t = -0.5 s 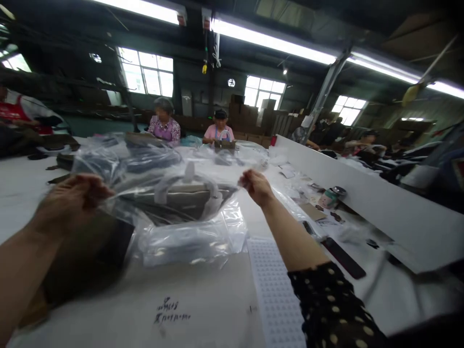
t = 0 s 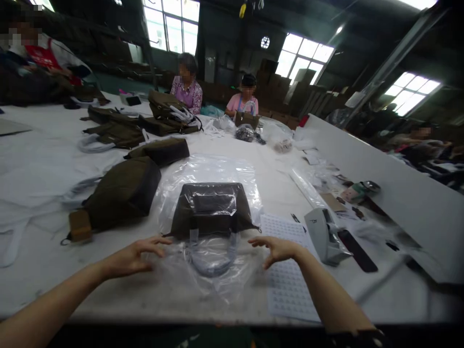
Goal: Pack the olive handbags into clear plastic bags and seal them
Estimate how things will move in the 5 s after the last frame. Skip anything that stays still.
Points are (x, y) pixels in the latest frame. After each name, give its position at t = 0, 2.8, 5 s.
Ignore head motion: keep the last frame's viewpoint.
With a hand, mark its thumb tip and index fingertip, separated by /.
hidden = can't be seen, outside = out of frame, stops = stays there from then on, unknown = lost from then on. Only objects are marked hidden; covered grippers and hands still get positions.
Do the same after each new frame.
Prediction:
olive handbag: (212, 211) (209, 224) (219, 231)
left hand: (158, 265)/(165, 258) (201, 239)/(191, 224) (165, 276)/(172, 285)
right hand: (258, 272)/(245, 243) (234, 228)/(239, 230) (225, 273)/(225, 291)

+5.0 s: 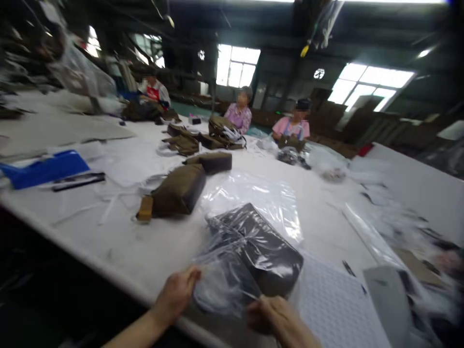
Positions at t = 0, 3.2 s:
left hand: (198, 279)/(200, 293) (233, 263)/(238, 242)
right hand: (258, 304)/(253, 328) (340, 268)/(339, 266)

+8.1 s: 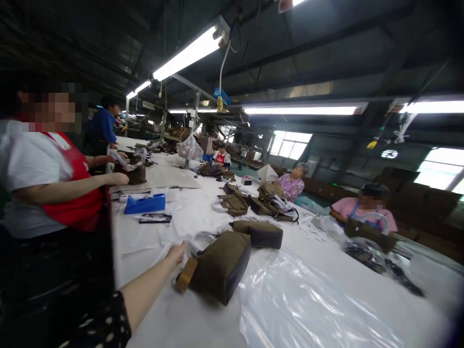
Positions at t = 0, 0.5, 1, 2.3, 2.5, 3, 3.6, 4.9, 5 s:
olive handbag: hidden (241, 273) (285, 342) hidden hidden hidden outside outside outside

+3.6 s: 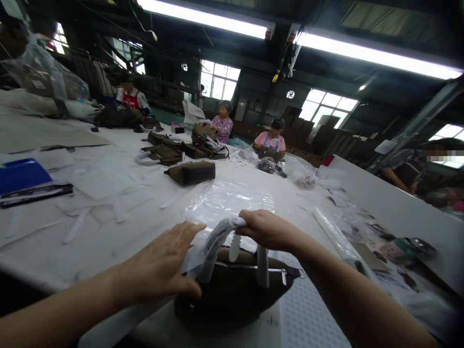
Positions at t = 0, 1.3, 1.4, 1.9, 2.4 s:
olive handbag: (233, 285) (226, 253) (223, 275) (228, 264) (223, 266)
left hand: (196, 285)/(210, 236) (203, 252)/(200, 225) (197, 271)/(199, 243) (211, 264)/(227, 248) (225, 270)/(229, 244)
right hand: (236, 232)/(242, 232) (250, 262)/(263, 242) (249, 280)/(263, 259) (246, 274)/(244, 252) (225, 268)/(229, 244)

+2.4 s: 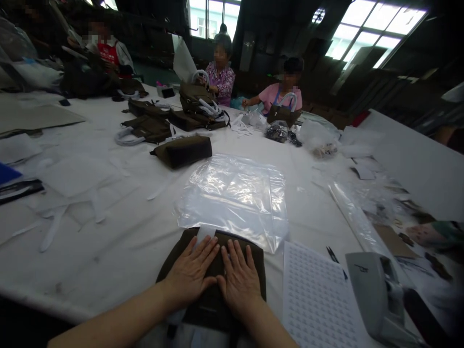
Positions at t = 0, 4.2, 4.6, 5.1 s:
olive handbag: (214, 278) hidden outside outside
clear plastic bag: (233, 200) hidden (218, 337) (232, 254)

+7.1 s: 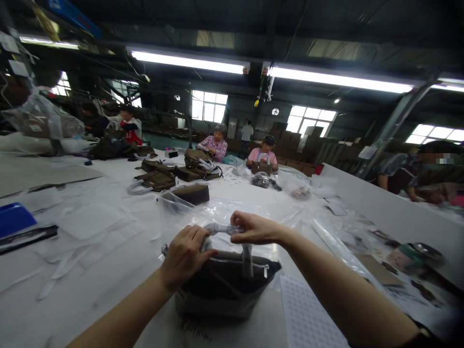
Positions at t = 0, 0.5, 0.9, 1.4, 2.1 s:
olive handbag: (223, 282) (228, 281) (221, 277) (212, 287) (215, 292)
clear plastic bag: (221, 263) (226, 262) (221, 259) (214, 270) (216, 272)
left hand: (217, 251)/(210, 242) (198, 238)/(201, 226) (206, 232)/(204, 235) (200, 249)/(199, 250) (190, 272)/(197, 259)
right hand: (233, 237)/(234, 229) (233, 230)/(236, 222) (232, 242)/(219, 222) (201, 276)/(208, 270) (203, 270)/(204, 274)

